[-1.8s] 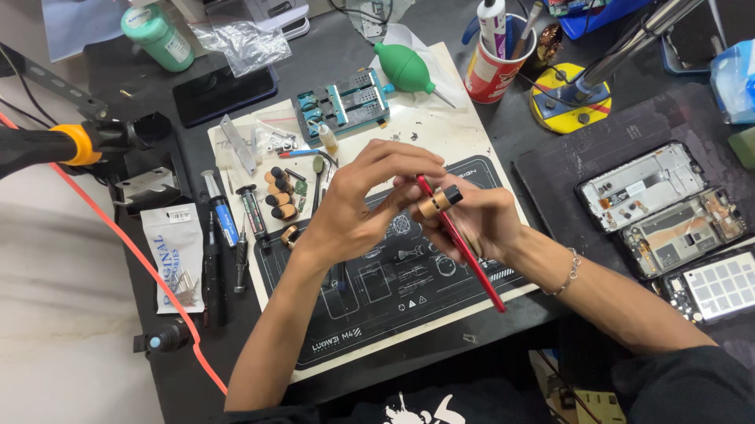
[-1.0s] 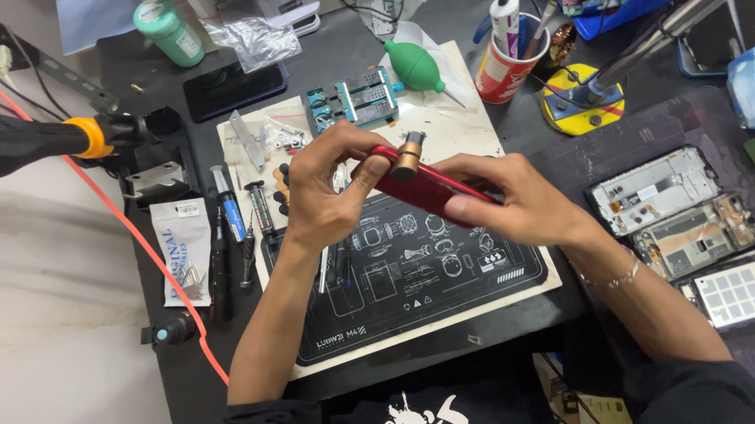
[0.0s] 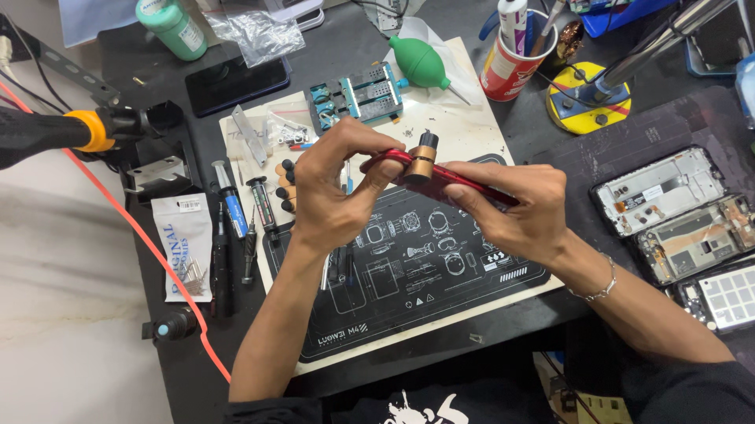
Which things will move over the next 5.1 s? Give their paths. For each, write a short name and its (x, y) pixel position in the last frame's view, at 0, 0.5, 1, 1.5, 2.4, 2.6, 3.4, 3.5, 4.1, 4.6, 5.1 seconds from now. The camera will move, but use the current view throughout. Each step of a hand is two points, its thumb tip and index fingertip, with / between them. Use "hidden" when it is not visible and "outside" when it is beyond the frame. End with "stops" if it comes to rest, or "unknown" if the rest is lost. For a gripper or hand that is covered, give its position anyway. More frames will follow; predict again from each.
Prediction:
red smartphone: (448, 183) (444, 186) (435, 186) (440, 178) (456, 191) (462, 202) (430, 185) (423, 184) (431, 159) stops
copper screw clamp with black knob: (422, 159) (427, 157) (433, 146) (445, 132) (436, 132) (420, 149) (402, 149) (400, 149) (388, 150) (391, 137) (392, 138)
left hand: (404, 164)/(396, 152) (407, 161)/(399, 150) (402, 152)/(400, 141) (401, 147)/(399, 146) (415, 180)/(418, 153) (417, 181)/(417, 164) (412, 176)/(412, 164) (415, 175)/(415, 164) (359, 115)/(385, 118) (393, 134)/(367, 155) (394, 140)/(374, 150)
right hand: (446, 188)/(445, 164) (446, 182)/(444, 160) (453, 176)/(447, 158) (463, 161)/(454, 150) (464, 154)/(442, 165) (453, 164)/(438, 184) (439, 203)/(419, 176) (435, 202)/(424, 177) (451, 156)/(434, 146) (448, 152)/(440, 150) (448, 155)/(440, 152)

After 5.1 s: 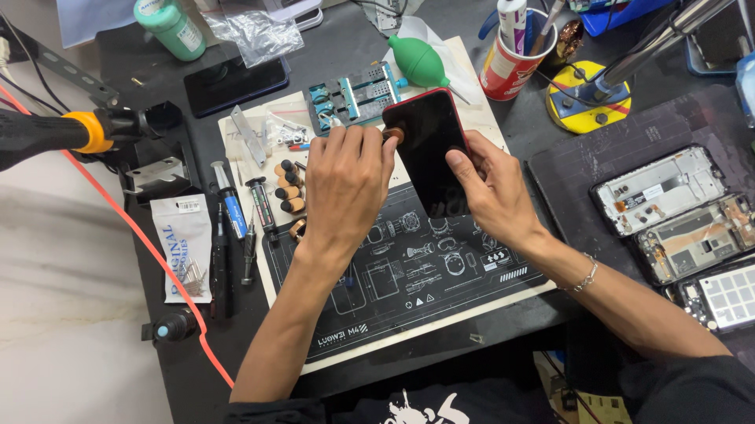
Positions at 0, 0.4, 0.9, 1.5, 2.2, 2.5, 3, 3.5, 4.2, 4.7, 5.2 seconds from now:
red smartphone: (431, 153) (431, 155) (433, 160) (428, 173) (422, 181) (422, 181) (430, 176) (441, 171) (435, 172) (433, 170) (445, 171)
copper screw clamp with black knob: (393, 137) (395, 139) (394, 142) (387, 158) (381, 171) (380, 173) (393, 149) (413, 137) (408, 139) (407, 135) (423, 132)
copper screw clamp with black knob: hidden hidden hidden hidden (289, 178) (287, 173) (322, 151) (383, 176) (397, 183) (393, 183) (382, 187)
left hand: (395, 139)/(375, 149) (399, 142)/(378, 151) (398, 145)/(377, 150) (302, 142)/(298, 149) (278, 182)/(295, 167) (282, 176)/(290, 162) (314, 137)/(311, 135) (375, 170)/(379, 162) (398, 173)/(382, 178) (408, 177)/(386, 184) (398, 180)/(376, 186)
right hand: (449, 154)/(441, 151) (448, 155)/(441, 151) (449, 157)/(440, 146) (442, 165)/(426, 159) (435, 175)/(421, 165) (435, 176)/(421, 166) (445, 164)/(426, 163) (456, 162)/(438, 157) (450, 164)/(431, 157) (442, 175)/(434, 155) (451, 168)/(436, 160)

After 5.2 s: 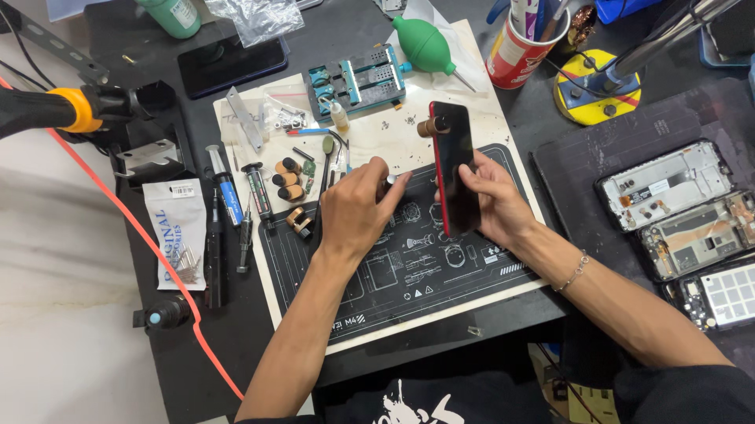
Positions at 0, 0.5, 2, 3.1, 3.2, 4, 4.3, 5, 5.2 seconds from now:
red smartphone: (454, 168) (455, 178) (441, 199) (449, 178) (447, 180) (435, 158) (434, 158) (428, 160) (427, 162)
copper screw clamp with black knob: (433, 126) (428, 137) (406, 166) (472, 200) (470, 204) (442, 223) (439, 223) (430, 221) (426, 217)
left hand: (406, 177)/(382, 183) (417, 182)/(421, 166) (426, 208)/(426, 196) (406, 191)/(418, 180) (408, 193)/(417, 184) (413, 192)/(407, 185) (426, 204)/(413, 189) (418, 193)/(416, 170) (418, 191)/(415, 174)
right hand: (462, 166)/(444, 155) (468, 166)/(437, 177) (446, 189)/(424, 186) (452, 200)/(429, 144) (456, 177)/(430, 136) (457, 180)/(441, 150) (454, 182)/(440, 147) (447, 188)/(441, 156) (445, 190)/(440, 162)

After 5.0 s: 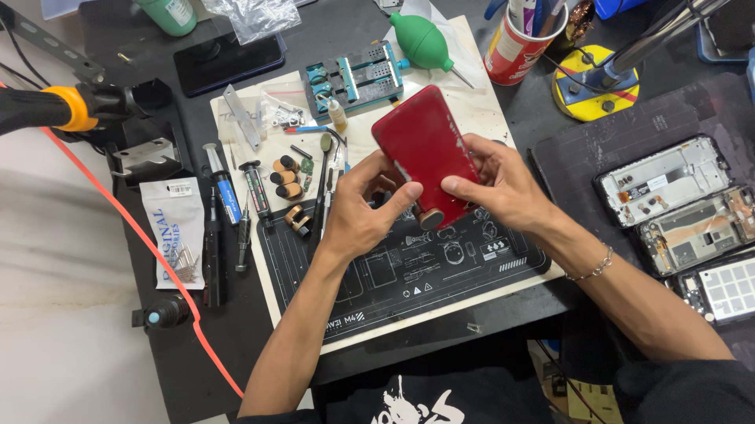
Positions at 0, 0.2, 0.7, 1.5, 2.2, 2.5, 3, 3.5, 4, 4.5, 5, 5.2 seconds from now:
red smartphone: (427, 157) (426, 159) (426, 166) (428, 176) (448, 156) (449, 144) (443, 151) (449, 164) (459, 167) (467, 165) (461, 164) (460, 166)
copper screw clamp with black knob: (429, 218) (425, 214) (426, 213) (428, 195) (404, 120) (417, 102) (413, 116) (422, 128) (436, 130) (449, 125) (442, 125) (439, 128)
copper screw clamp with black knob: hidden hidden hidden hidden (379, 184) (379, 184) (379, 184) (378, 186) (410, 164) (428, 150) (428, 152) (427, 159)
left hand: (417, 190)/(415, 167) (417, 188)/(414, 171) (400, 179)/(398, 168) (398, 183)/(394, 166) (433, 203)/(446, 186) (425, 205)/(443, 182) (366, 162)/(368, 151) (389, 201)/(375, 182) (398, 153)/(405, 146) (415, 146)/(424, 137) (425, 160)/(418, 144) (425, 168)/(418, 149)
right hand: (446, 185)/(439, 153) (444, 187)/(439, 159) (446, 197)/(440, 168) (447, 192)/(436, 164) (455, 169)/(440, 158) (453, 170)/(441, 140) (442, 183)/(430, 140) (446, 195)/(436, 151) (458, 192)/(450, 148) (463, 192)/(459, 148) (457, 190)/(453, 151) (454, 192)/(455, 148)

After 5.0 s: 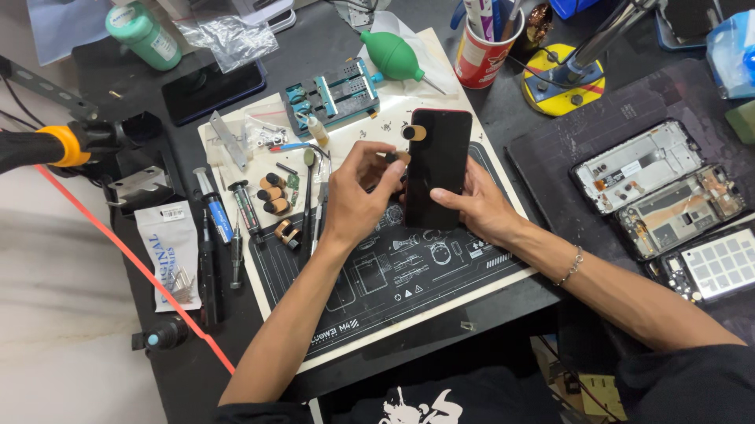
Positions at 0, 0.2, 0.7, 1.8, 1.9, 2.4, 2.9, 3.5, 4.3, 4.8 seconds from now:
copper screw clamp with black knob: (399, 159) (398, 166) (398, 167) (409, 181) stops
left hand: (399, 167)/(393, 152) (400, 175)/(392, 158) (398, 174)/(393, 156) (408, 191)/(405, 173) (407, 189)/(404, 172) (410, 178)/(395, 186) (410, 185)/(399, 181) (410, 185)/(399, 180) (412, 185)/(403, 175) (415, 184)/(409, 174)

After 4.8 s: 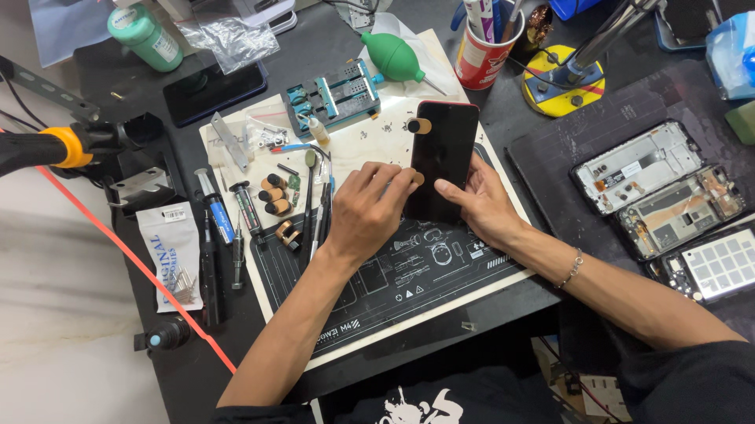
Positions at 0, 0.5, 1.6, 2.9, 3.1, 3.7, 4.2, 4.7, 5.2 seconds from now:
left hand: (416, 184)/(409, 174) (415, 184)/(407, 172) (413, 184)/(406, 171) (416, 182)/(401, 187) stops

